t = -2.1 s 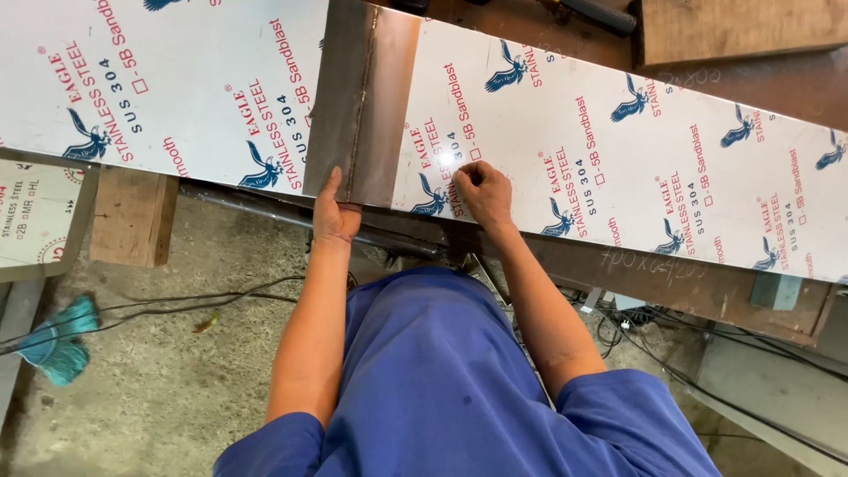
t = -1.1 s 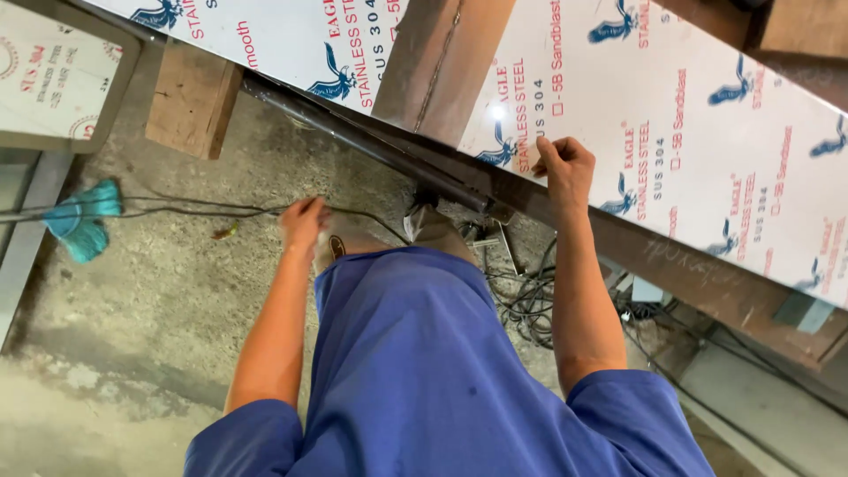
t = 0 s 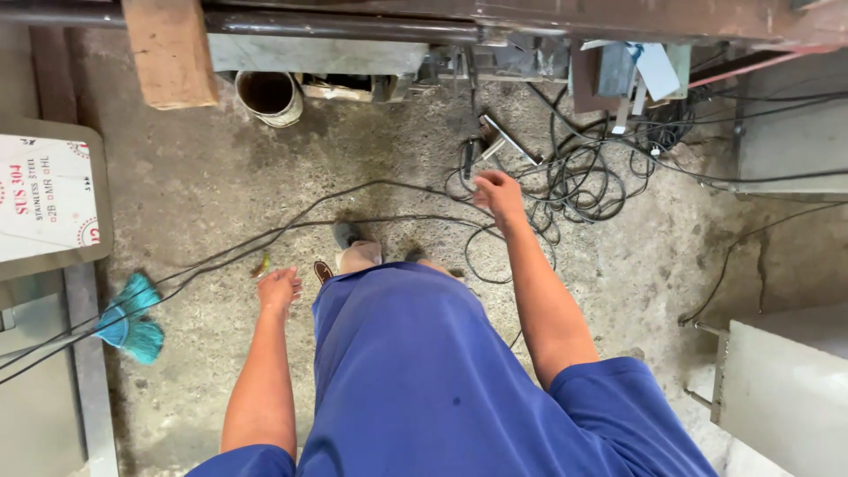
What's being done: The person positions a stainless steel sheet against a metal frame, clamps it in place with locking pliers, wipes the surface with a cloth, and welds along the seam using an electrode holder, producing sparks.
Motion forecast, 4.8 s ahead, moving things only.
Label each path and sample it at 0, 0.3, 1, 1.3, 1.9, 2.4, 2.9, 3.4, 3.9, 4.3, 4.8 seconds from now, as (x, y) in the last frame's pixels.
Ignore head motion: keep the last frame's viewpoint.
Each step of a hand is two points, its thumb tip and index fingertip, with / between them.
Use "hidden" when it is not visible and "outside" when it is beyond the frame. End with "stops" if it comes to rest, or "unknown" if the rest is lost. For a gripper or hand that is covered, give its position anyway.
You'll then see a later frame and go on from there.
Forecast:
left hand: (294, 266)/(295, 270) (315, 292)/(315, 294) (303, 293)/(300, 292) (232, 328)/(233, 331) (137, 316)/(146, 317) outside outside outside outside outside outside
right hand: (481, 180)/(480, 179) (470, 264)/(473, 265) (479, 299)/(481, 296) (407, 286)/(410, 287) (262, 161)/(266, 159) outside outside outside outside outside outside

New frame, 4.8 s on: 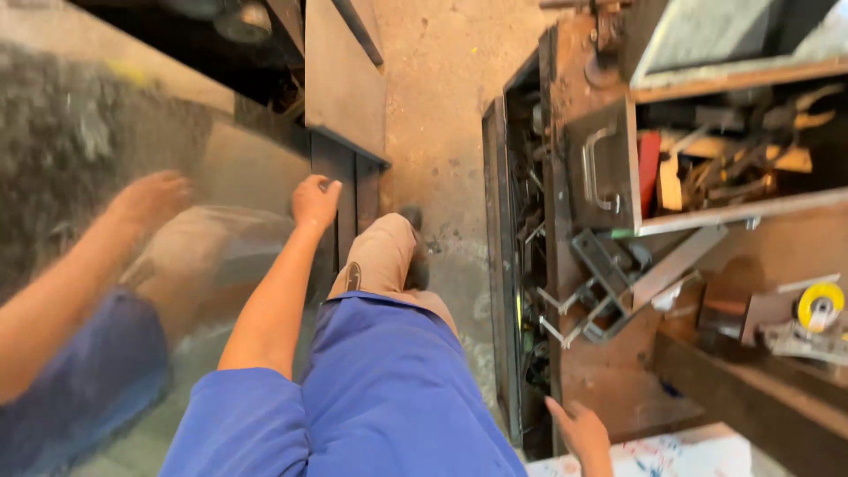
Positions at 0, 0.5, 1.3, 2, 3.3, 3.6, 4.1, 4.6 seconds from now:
short steel angle piece: hidden hidden hidden hidden hidden hidden (302, 94) (379, 65)
left hand: (342, 185)/(331, 184) (330, 129)/(323, 125) (370, 33)/(371, 39) outside (348, 61)/(346, 67) (340, 59)/(339, 65) (356, 68)/(356, 74) (399, 64)/(394, 56)
right hand: (551, 404)/(565, 407) (428, 42)/(442, 31) outside outside (321, 103)/(312, 96) (321, 100)/(310, 98) (290, 92)/(294, 91) (373, 42)/(377, 39)

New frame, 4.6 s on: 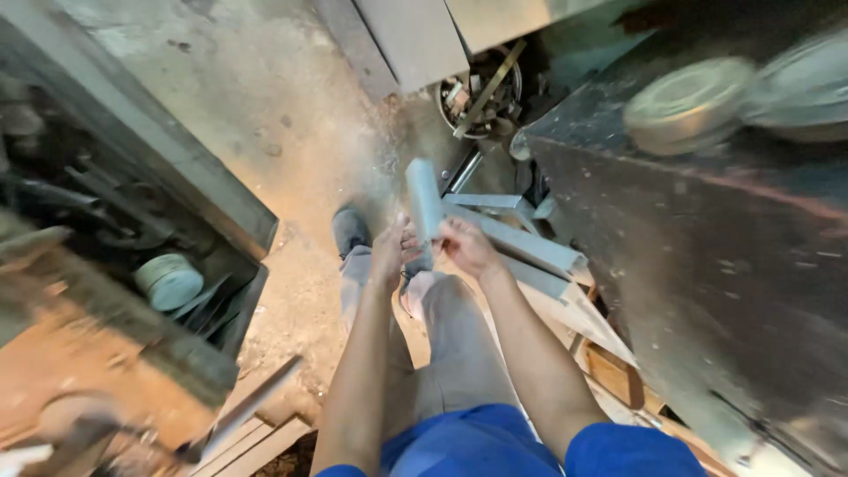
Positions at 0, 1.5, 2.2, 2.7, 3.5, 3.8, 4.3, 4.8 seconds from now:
short steel angle piece: (424, 199) (398, 174) (248, 30) outside hidden hidden hidden hidden
left hand: (401, 216)/(412, 221) (397, 141)/(399, 169) outside/(249, 25) unknown
right hand: (446, 219)/(443, 225) (428, 230)/(429, 227) (263, 42)/(254, 50) outside unknown

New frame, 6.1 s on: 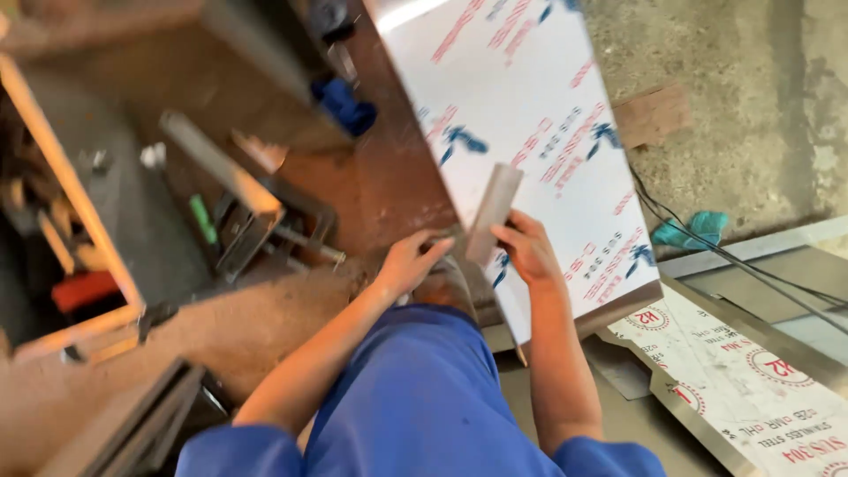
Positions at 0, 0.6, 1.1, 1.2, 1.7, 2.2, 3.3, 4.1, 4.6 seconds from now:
short steel angle piece: (493, 215) (375, 300) (326, 332) (315, 337) (289, 354) (334, 367) (351, 352) (352, 354) (341, 327)
left hand: (447, 245)/(442, 238) (370, 282)/(370, 274) (309, 313)/(324, 307) (296, 315)/(317, 308) (277, 344)/(285, 337) (316, 368)/(326, 359) (333, 353)/(348, 341) (332, 355)/(345, 346) (334, 320)/(343, 320)
right hand: (496, 229)/(488, 212) (384, 313)/(386, 307) (339, 345)/(343, 340) (328, 349)/(334, 344) (303, 362)/(307, 358) (347, 366)/(347, 363) (360, 356)/(359, 351) (364, 356)/(365, 350) (350, 326)/(358, 328)

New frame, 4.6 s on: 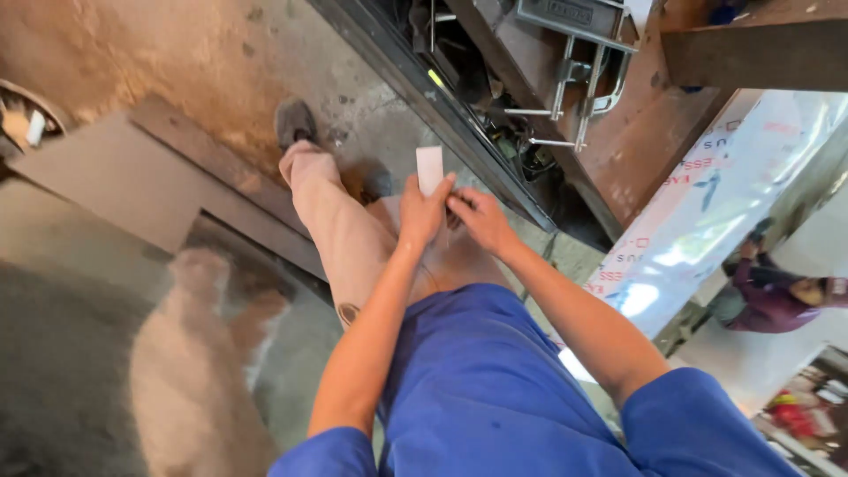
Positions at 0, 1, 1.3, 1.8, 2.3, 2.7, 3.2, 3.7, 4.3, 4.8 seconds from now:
short steel angle piece: (431, 188) (429, 142) (448, 137) (446, 146) (464, 226) (549, 269) (692, 377) (701, 441) (710, 384) (737, 387)
bunch of locking clamp pliers: hidden hidden hidden (504, 135) (494, 247) (591, 299) (670, 401) (690, 455) (752, 372) (762, 359)
left hand: (449, 178)/(432, 183) (431, 121)/(428, 132) (455, 122)/(447, 130) (459, 132)/(447, 138) (493, 239)/(475, 238) (563, 286)/(552, 278) (694, 402)/(668, 377) (720, 449)/(684, 435) (714, 400)/(707, 390) (748, 396)/(743, 378)
right hand: (450, 200)/(444, 208) (472, 127)/(498, 89) (496, 91)/(521, 82) (476, 142)/(494, 137) (482, 259)/(492, 242) (591, 350)/(620, 333) (700, 469)/outside (684, 457)/(694, 454) (735, 390)/(731, 380) (750, 377)/(746, 365)

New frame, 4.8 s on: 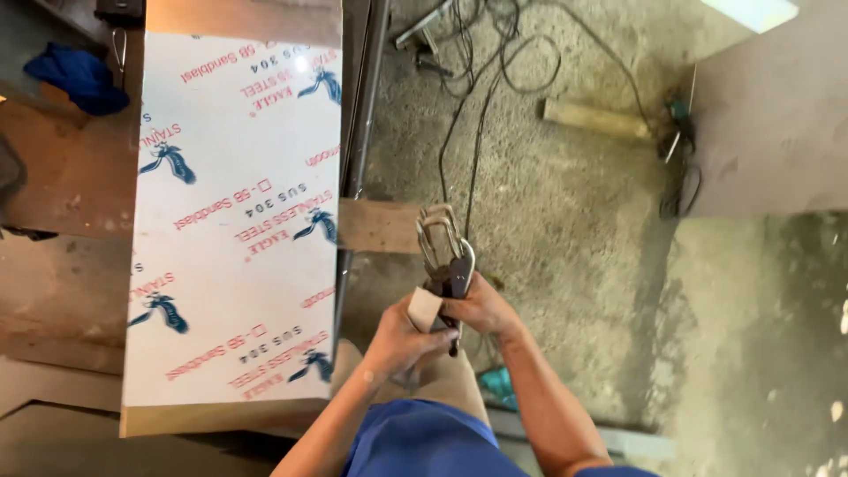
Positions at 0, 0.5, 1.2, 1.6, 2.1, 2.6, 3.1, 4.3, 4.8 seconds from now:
short steel angle piece: (419, 325) (474, 209) (435, 103) (413, 55) (395, 53) (391, 53) (380, 33) (356, 44) (354, 44)
bunch of locking clamp pliers: (448, 265) (491, 162) (452, 5) outside outside outside outside outside outside
left hand: (451, 330)/(440, 305) (503, 213)/(466, 208) (433, 65)/(423, 85) (402, 52)/(397, 49) (381, 55)/(373, 45) (376, 53)/(367, 46) (365, 40)/(349, 36) (331, 37)/(330, 48) (327, 38)/(339, 62)
right hand: (433, 301)/(428, 286) (486, 175)/(489, 183) outside/(463, 0) outside outside outside outside (352, 19)/(342, 21) (353, 20)/(342, 23)

